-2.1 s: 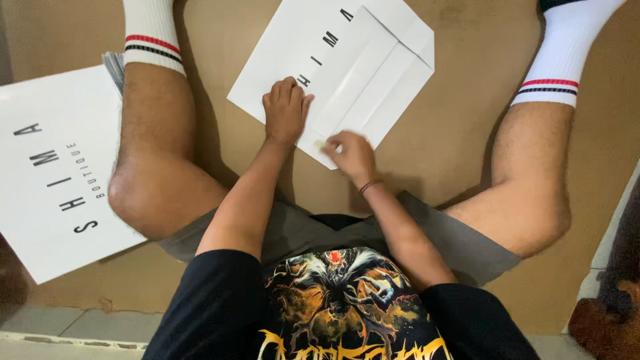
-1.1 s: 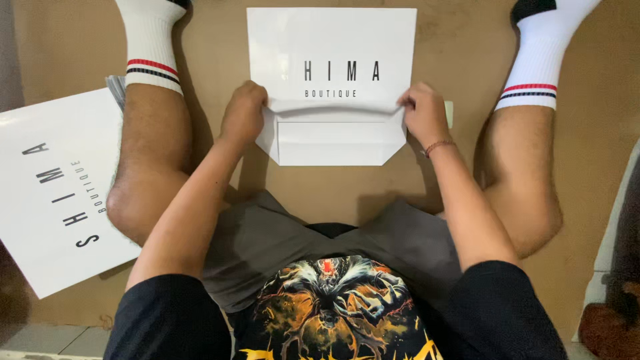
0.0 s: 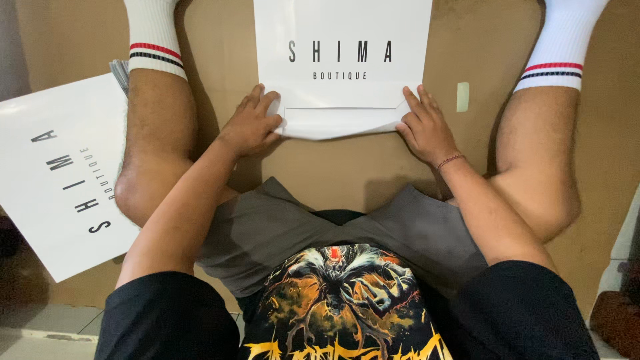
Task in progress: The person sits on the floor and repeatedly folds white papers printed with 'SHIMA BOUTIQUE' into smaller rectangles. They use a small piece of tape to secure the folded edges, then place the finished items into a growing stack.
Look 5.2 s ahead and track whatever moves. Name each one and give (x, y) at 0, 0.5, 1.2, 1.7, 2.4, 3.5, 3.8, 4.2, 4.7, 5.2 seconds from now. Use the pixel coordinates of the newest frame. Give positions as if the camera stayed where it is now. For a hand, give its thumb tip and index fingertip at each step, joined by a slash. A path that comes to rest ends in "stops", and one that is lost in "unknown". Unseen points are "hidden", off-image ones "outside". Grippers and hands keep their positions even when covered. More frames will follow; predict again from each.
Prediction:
white SHIMA BOUTIQUE paper bag: (341, 60) (343, 69) (349, 56) (347, 53) (327, 57) outside stops
white SHIMA BOUTIQUE paper bag: (66, 175) (66, 175) (66, 175) (66, 175) (66, 175) outside outside (334, 21) (306, 101) (314, 103)
left hand: (281, 145)/(273, 124) (278, 139)/(266, 128) (313, 116)/(297, 87) (324, 115)/(292, 81) (234, 84)/(225, 61) outside outside (227, 39)/(231, 34) (373, 83)/(389, 60) (375, 72)/(396, 57)
right hand: (393, 128)/(407, 124) (393, 139)/(406, 123) (330, 118)/(323, 101) (388, 114)/(410, 85) (406, 105)/(400, 68) (298, 122)/(298, 117) (269, 95)/(271, 80) (438, 18)/outside (382, 85)/(384, 84) (411, 75)/(401, 63)

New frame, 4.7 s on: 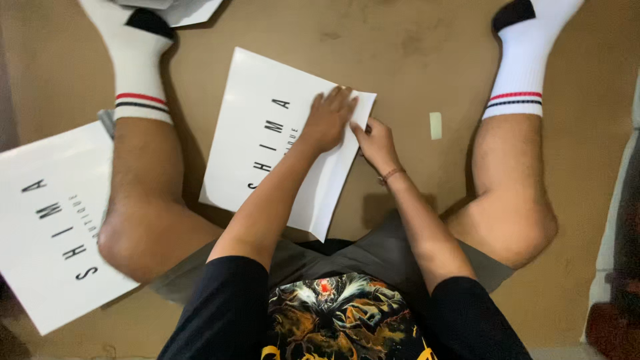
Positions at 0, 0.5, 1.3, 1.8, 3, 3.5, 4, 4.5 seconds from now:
white SHIMA BOUTIQUE paper bag: (285, 140) (291, 144) (289, 143) (279, 132) (305, 113) (316, 123) (319, 142) (317, 140)
small pale green tape-like strip: (436, 125) (436, 125) (437, 116) hidden hidden hidden hidden (385, 134)
left hand: (345, 123)/(357, 102) (345, 114)/(362, 100) (349, 114)/(362, 95) (352, 127)/(353, 92) (330, 253)/(323, 208) (235, 208)/(267, 202) (284, 238)/(263, 239) (304, 243)/(304, 225)
right hand: (353, 123)/(356, 122) (376, 116)/(366, 107) (426, 116)/(429, 102) (373, 104)/(361, 105) (344, 241)/(359, 192) (399, 204)/(364, 197) (380, 215)/(366, 211) (355, 230)/(339, 219)

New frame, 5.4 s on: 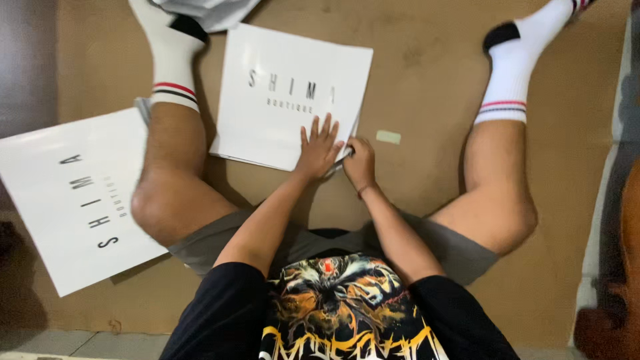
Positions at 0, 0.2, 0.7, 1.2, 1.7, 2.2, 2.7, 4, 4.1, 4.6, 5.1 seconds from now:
white SHIMA BOUTIQUE paper bag: (292, 98) (297, 104) (296, 105) (299, 103) (298, 110) (300, 98) (309, 114) (301, 105) (297, 105) stops
small pale green tape-like strip: (388, 137) (388, 137) (388, 137) (393, 139) (377, 154) (361, 170) (384, 172) (378, 169) (376, 175) (371, 175) (367, 146)
left hand: (344, 145)/(340, 127) (345, 150)/(345, 131) (347, 151)/(347, 131) (358, 161)/(347, 130) (350, 147)/(347, 128) (256, 153)/(260, 130) (335, 175)/(347, 170) (340, 160)/(321, 130) stops
right hand: (347, 151)/(348, 146) (357, 161)/(355, 149) (362, 152)/(360, 152) (392, 144)/(395, 132) (354, 181)/(350, 178) (370, 171)/(364, 169) (343, 170)/(368, 143) (381, 168)/(379, 154) (385, 168)/(380, 166) (378, 177)/(376, 175) (367, 150)/(370, 150)

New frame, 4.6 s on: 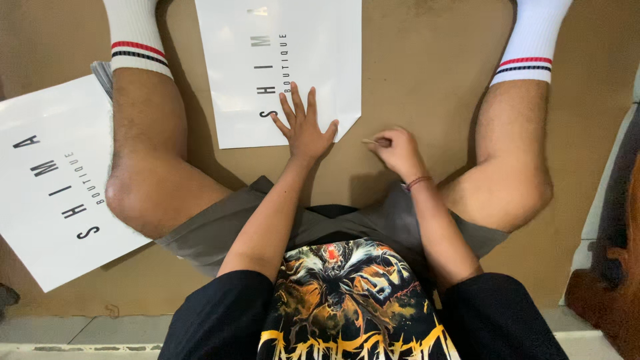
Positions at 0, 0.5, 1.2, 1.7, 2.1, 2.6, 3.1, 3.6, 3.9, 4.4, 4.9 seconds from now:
white SHIMA BOUTIQUE paper bag: (282, 65) (281, 66) (282, 68) (320, 61) (314, 30) (284, 65) (334, 68) (295, 70) (284, 68) stops
small pale green tape-like strip: (370, 142) (365, 109) (386, 102) (407, 95) stops
left hand: (337, 123)/(312, 90) (338, 124)/(311, 90) (358, 161)/(356, 144) (315, 129)/(321, 89) (294, 143)/(300, 129) (289, 168)/(269, 125) (335, 174)/(337, 163) (301, 99)/(255, 87) (340, 111)/(333, 92) (345, 119)/(346, 96) (353, 127)/(346, 96)
right hand: (377, 145)/(375, 142) (365, 114)/(367, 114) (391, 108)/(396, 101) (373, 131)/(389, 88) (384, 102)/(414, 126) (363, 145)/(361, 135) (350, 171)/(346, 160) (363, 116)/(370, 119) (346, 121)/(346, 121) (361, 122)/(358, 118) (412, 100)/(405, 86)

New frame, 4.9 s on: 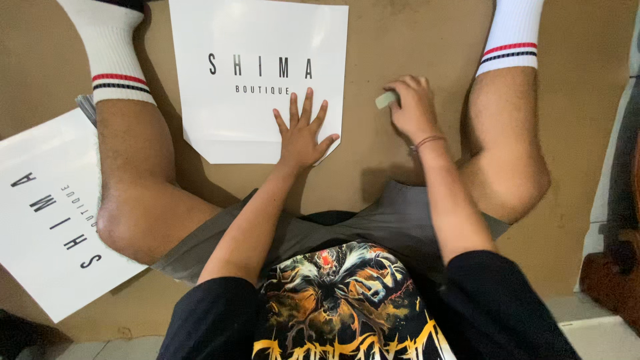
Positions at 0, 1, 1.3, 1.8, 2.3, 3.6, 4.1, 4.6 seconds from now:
white SHIMA BOUTIQUE paper bag: (260, 80) (263, 84) (285, 68) (313, 66) (311, 69) (298, 74) (299, 72) (307, 90)
small pale green tape-like strip: (386, 99) (321, 176) (345, 166) (345, 166) (345, 166) (348, 58) hidden hidden
left hand: (337, 133)/(327, 103) (295, 123)/(291, 103) (213, 121)/(203, 113) (254, 103)/(231, 90) (280, 94)/(255, 72) (280, 104)/(271, 114) (316, 123)/(275, 97) (262, 134)/(249, 111)
right hand: (394, 100)/(385, 86) (331, 176)/(324, 175) (355, 130)/(341, 109) (385, 89)/(405, 73) (353, 93)/(379, 70) (354, 69)/(349, 66) (308, 181)/(306, 182) (394, 78)/(396, 59)

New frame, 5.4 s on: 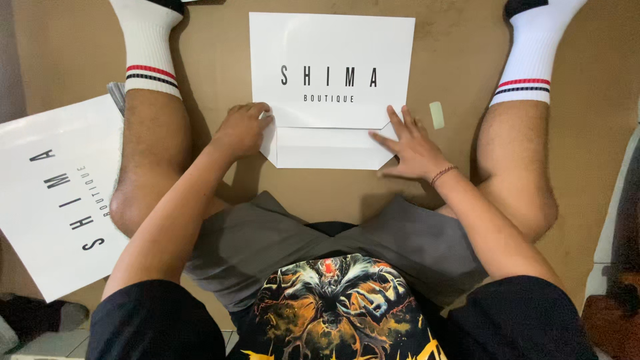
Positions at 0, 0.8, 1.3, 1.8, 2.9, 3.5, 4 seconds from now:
white SHIMA BOUTIQUE paper bag: (330, 90) (333, 82) (336, 73) (329, 68) hidden outside hidden
white SHIMA BOUTIQUE paper bag: (60, 196) (60, 196) (60, 196) (60, 196) (60, 196) (57, 199) outside
left hand: (255, 132)/(270, 121) (281, 142)/(272, 139) (308, 130)/(282, 104) (258, 108)/(247, 93) (74, 142)/(36, 146) (17, 203)/outside (6, 171)/(26, 154)
right hand: (378, 166)/(371, 131) (372, 151)/(390, 139) (321, 130)/(333, 102) (406, 129)/(402, 115) (328, 152)/(326, 148) (320, 151)/(317, 143) (307, 118)/(317, 95)

